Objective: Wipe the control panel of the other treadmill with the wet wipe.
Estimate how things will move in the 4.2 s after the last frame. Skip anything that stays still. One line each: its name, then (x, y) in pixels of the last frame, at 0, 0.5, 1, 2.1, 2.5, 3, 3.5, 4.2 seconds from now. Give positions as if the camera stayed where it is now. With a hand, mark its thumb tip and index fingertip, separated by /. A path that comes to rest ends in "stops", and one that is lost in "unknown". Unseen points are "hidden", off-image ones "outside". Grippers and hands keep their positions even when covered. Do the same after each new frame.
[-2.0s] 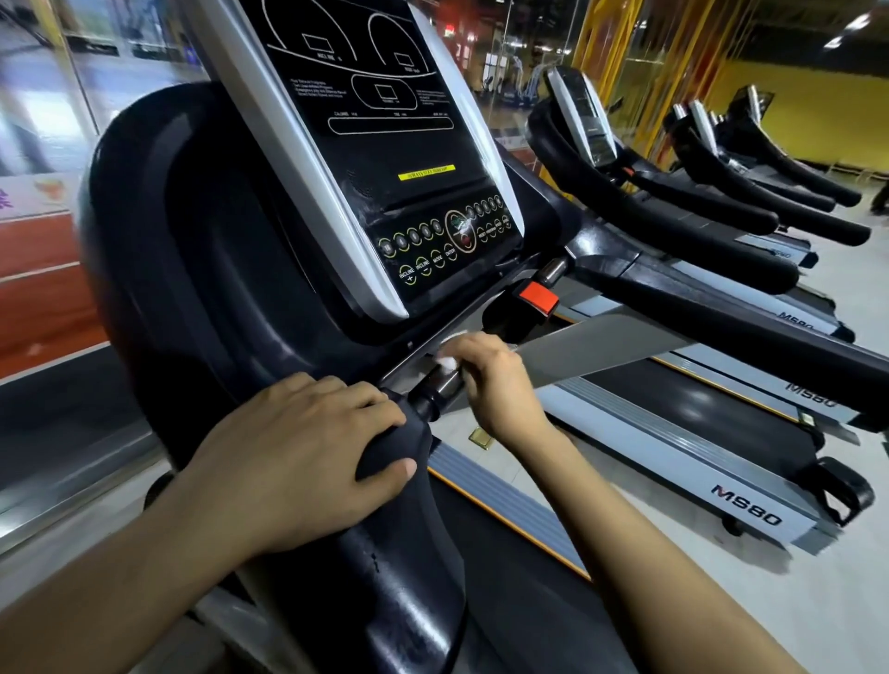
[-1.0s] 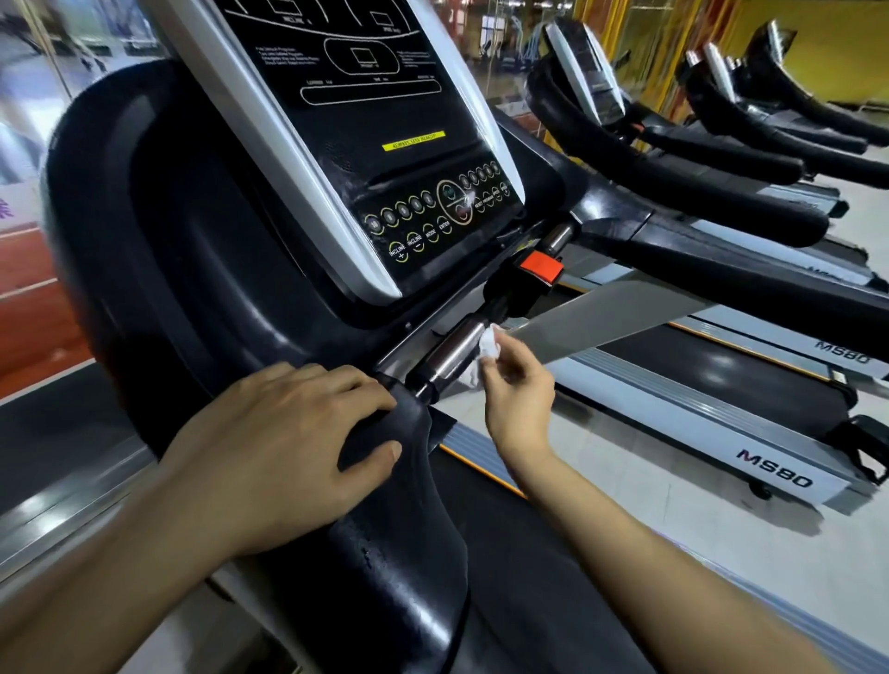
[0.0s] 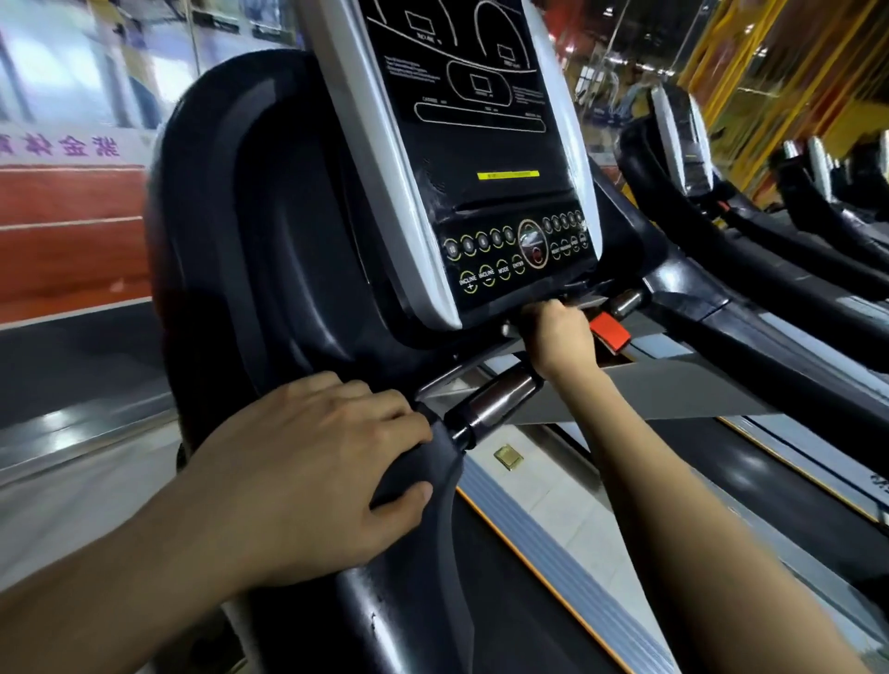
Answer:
white wet wipe: (498, 356) (482, 336) (472, 342) (408, 341) (280, 239) (277, 181) (276, 126) (225, 158)
left hand: (444, 483)/(439, 441) (446, 478)/(443, 426) (444, 468)/(438, 426) (259, 335)/(277, 313) (259, 347)/(272, 324) (173, 268)/(189, 180) (187, 224)/(167, 142) (190, 232)/(171, 150)
right hand: (539, 328)/(526, 327) (490, 350)/(486, 346) (498, 357)/(474, 348) (446, 348)/(389, 351) (316, 254)/(270, 233) (260, 233)/(252, 197) (278, 158)/(285, 122) (222, 191)/(206, 141)

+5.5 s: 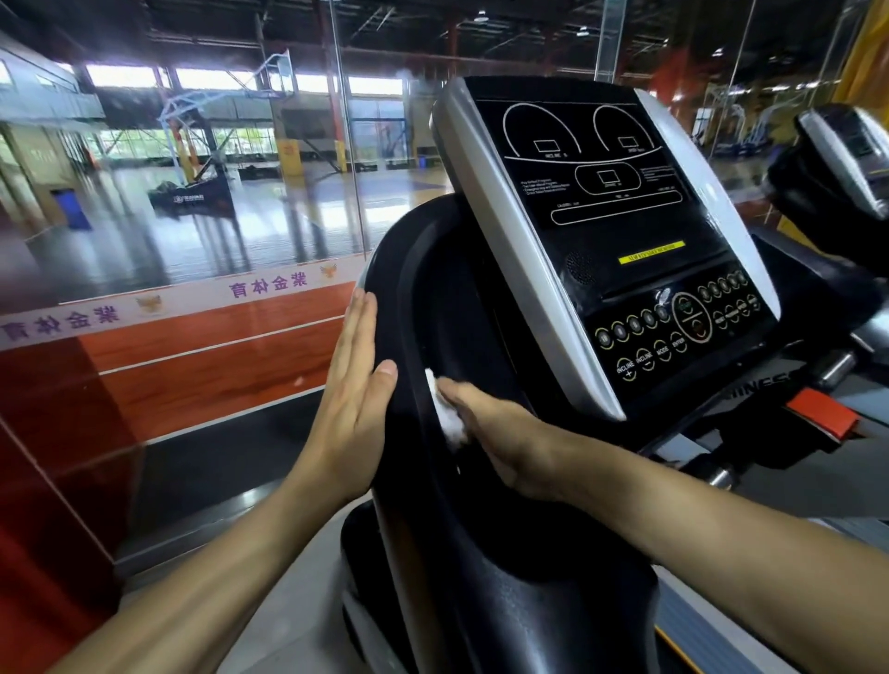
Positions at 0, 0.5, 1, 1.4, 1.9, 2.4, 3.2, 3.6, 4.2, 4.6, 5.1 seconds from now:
white wet wipe: (444, 410) (437, 409) (558, 464) (519, 490) (512, 423) (469, 272) (472, 298) (427, 336) (484, 497) (385, 419) (351, 262)
left hand: (384, 363)/(372, 298) (382, 364)/(371, 301) (444, 425)/(458, 426) (438, 422)/(452, 429) (436, 422)/(458, 428) (437, 424)/(457, 431) (380, 367)/(362, 301) (379, 367)/(365, 307) (373, 368)/(362, 304) (349, 340)/(342, 288) (333, 341)/(336, 287)
right hand: (426, 392)/(416, 435) (433, 456)/(429, 385) (554, 480)/(549, 490) (540, 474)/(508, 484) (513, 464)/(498, 433) (462, 331)/(468, 269) (459, 331)/(475, 292) (433, 336)/(413, 323) (504, 509)/(473, 499) (397, 471)/(359, 441) (344, 297)/(336, 267)

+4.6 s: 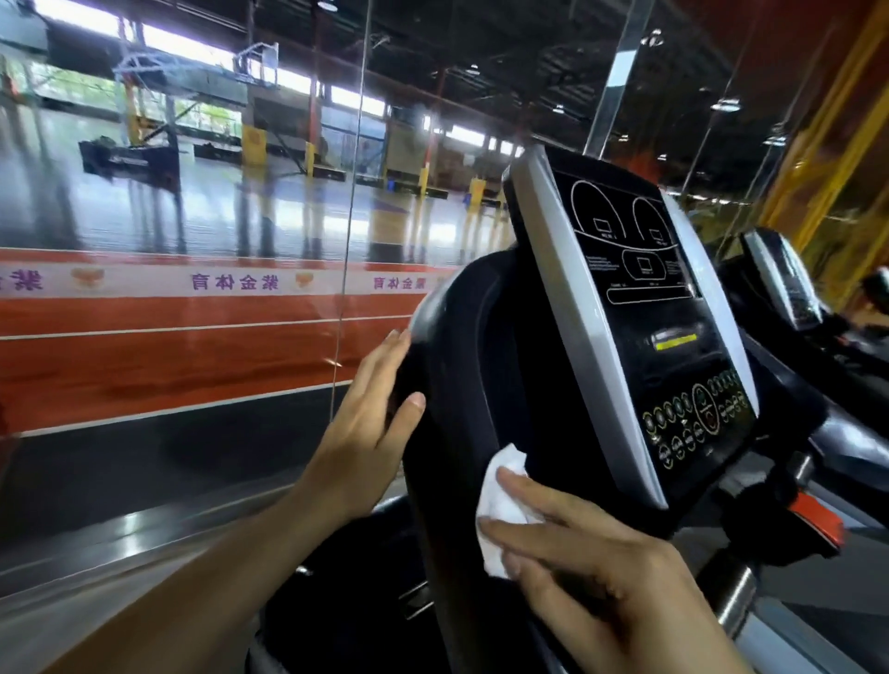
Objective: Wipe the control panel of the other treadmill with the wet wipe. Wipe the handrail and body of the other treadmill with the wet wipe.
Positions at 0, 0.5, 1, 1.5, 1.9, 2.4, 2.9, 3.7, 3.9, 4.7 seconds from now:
white wet wipe: (506, 507) (434, 309) (472, 280) (500, 258) (428, 403) (430, 380) (428, 457) outside outside outside
left hand: (417, 392)/(413, 333) (381, 384)/(399, 328) (363, 372)/(394, 341) (366, 306)/(390, 284) (392, 301)/(431, 277) (424, 329)/(463, 302) (416, 330)/(459, 303) (466, 483)/(524, 479) (471, 481)/(525, 476) (476, 496)/(528, 485)
right hand: (512, 569)/(487, 534) (420, 345)/(412, 310) (454, 265)/(456, 274) (448, 282)/(468, 280) (407, 431)/(415, 368) (409, 379)/(430, 336) (402, 447)/(430, 412) outside outside outside

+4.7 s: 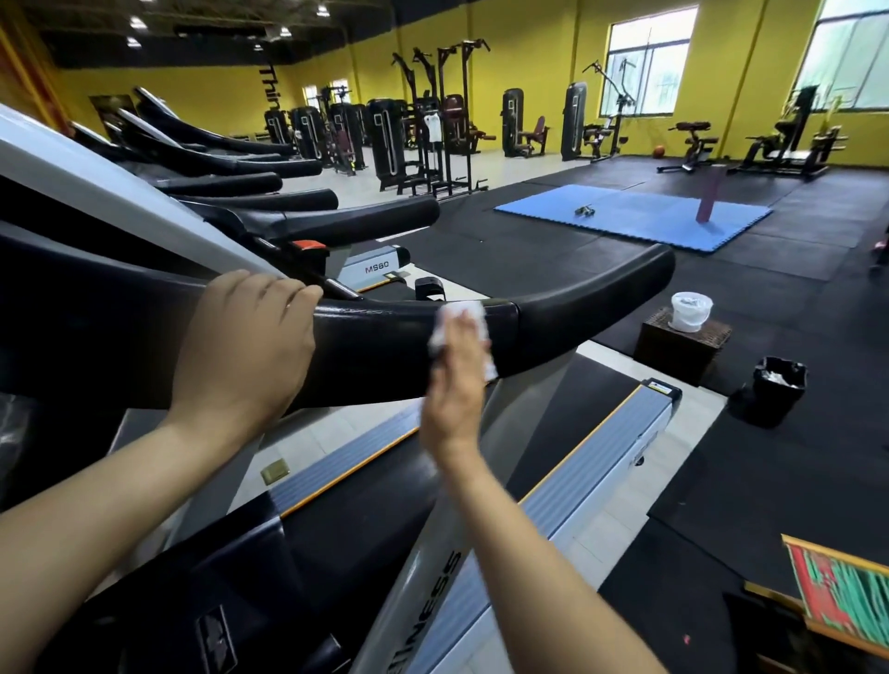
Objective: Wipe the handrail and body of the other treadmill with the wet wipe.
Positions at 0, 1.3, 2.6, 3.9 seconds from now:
white wet wipe: (463, 335) (575, 287) (624, 260) (671, 254)
left hand: (300, 309)/(302, 280) (497, 318)/(474, 296) (597, 293)/(586, 276) (624, 273)/(610, 263)
right hand: (447, 355)/(457, 315) (562, 289)/(544, 293) (624, 258)/(607, 269) (670, 258)/(673, 253)

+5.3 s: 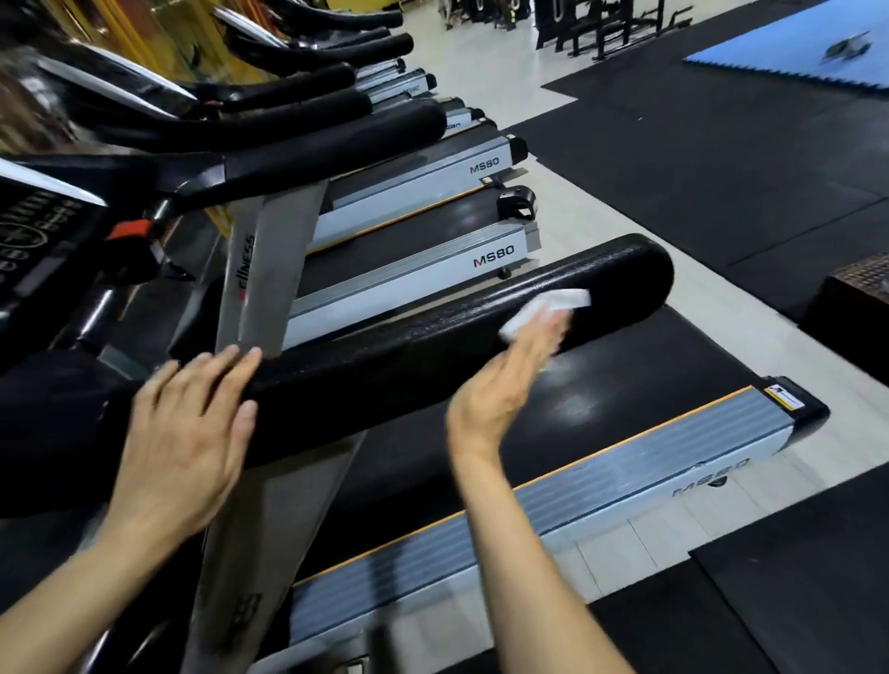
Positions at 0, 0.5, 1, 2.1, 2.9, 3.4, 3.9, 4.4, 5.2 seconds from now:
white wet wipe: hidden (519, 323) (409, 380) (289, 365) (546, 291) (301, 358) (97, 407) (298, 377) (319, 454)
left hand: (242, 404)/(241, 353) (198, 431)/(208, 372) (62, 474)/(66, 407) (93, 472)/(130, 409) (245, 423)/(263, 367) (121, 486)/(134, 425) (26, 558)/(36, 493) (47, 559)/(65, 492) (151, 618)/(179, 549)

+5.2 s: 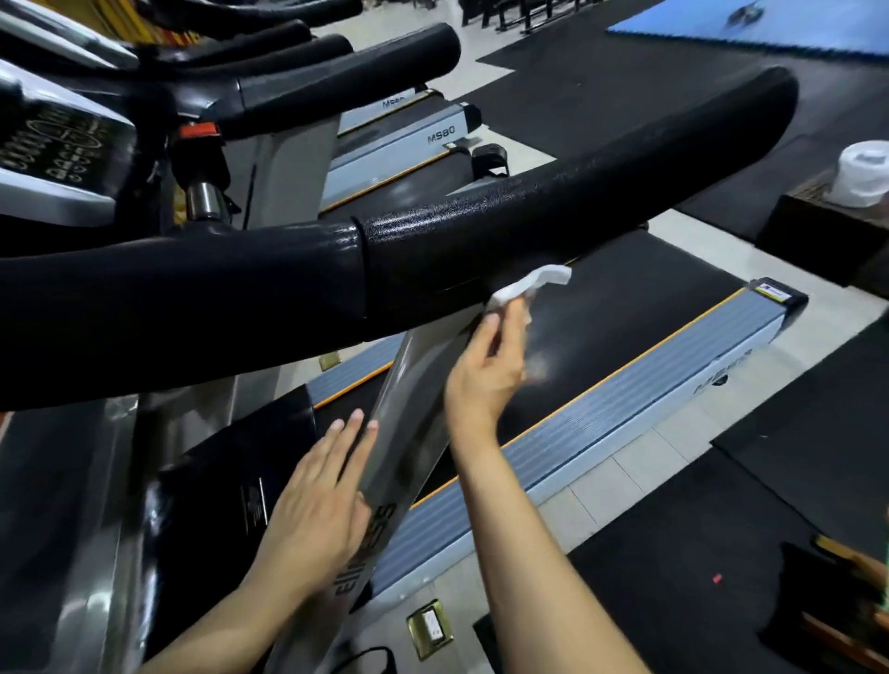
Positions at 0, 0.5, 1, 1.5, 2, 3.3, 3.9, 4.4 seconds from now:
white wet wipe: (526, 286) (531, 296) (434, 340) (369, 389) (416, 407) (454, 419) (382, 408) (411, 476)
left hand: (356, 496)/(367, 426) (380, 509)/(396, 452) (385, 489)/(383, 434) (393, 463)/(375, 429) (393, 461)/(379, 437) (395, 461)/(376, 443) (388, 477)/(374, 447) (367, 503)/(340, 471)
right hand: (497, 321)/(515, 296) (489, 316)/(532, 291) (404, 386)/(418, 344) (368, 416)/(377, 402) (416, 433)/(411, 406) (425, 444)/(449, 402) (388, 432)/(376, 400) (386, 505)/(409, 471)

